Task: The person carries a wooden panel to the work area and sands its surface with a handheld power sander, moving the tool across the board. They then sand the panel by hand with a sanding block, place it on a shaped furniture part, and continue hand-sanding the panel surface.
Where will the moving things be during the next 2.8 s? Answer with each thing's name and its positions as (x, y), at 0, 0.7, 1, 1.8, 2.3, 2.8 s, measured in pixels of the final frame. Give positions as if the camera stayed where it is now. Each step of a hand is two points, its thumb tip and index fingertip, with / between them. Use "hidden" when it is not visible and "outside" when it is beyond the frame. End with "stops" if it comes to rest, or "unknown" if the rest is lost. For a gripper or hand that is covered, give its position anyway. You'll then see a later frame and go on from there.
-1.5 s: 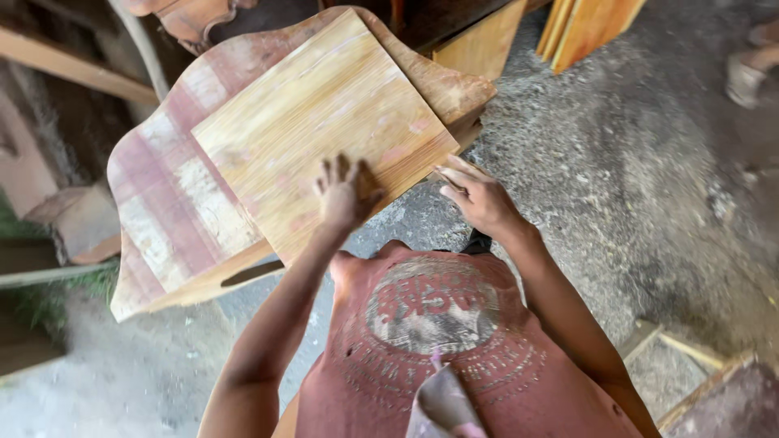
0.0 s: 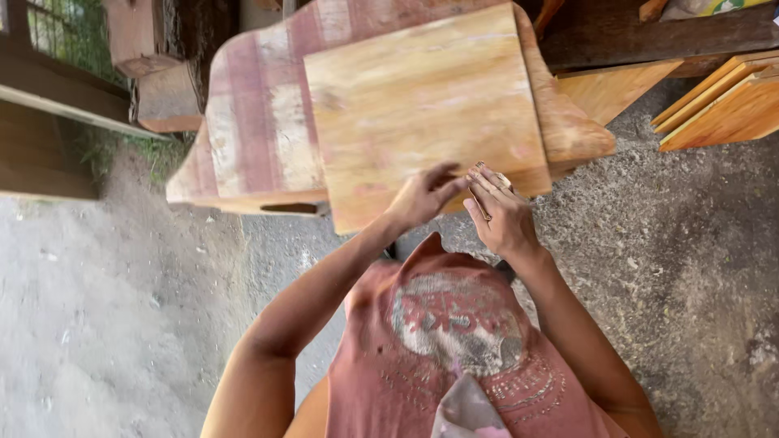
piece of sandpaper: (487, 190) (487, 54) (510, 45) (425, 94) (389, 114) (389, 114)
left hand: (458, 184)/(453, 166) (370, 101)/(348, 75) (365, 101)/(346, 75) (361, 104)/(344, 76) (361, 99)/(346, 72) (357, 91)/(340, 67)
right hand: (479, 200)/(481, 179) (464, 59)/(474, 39) (468, 57)/(465, 47) (413, 107)/(414, 89) outside outside/(440, 4)

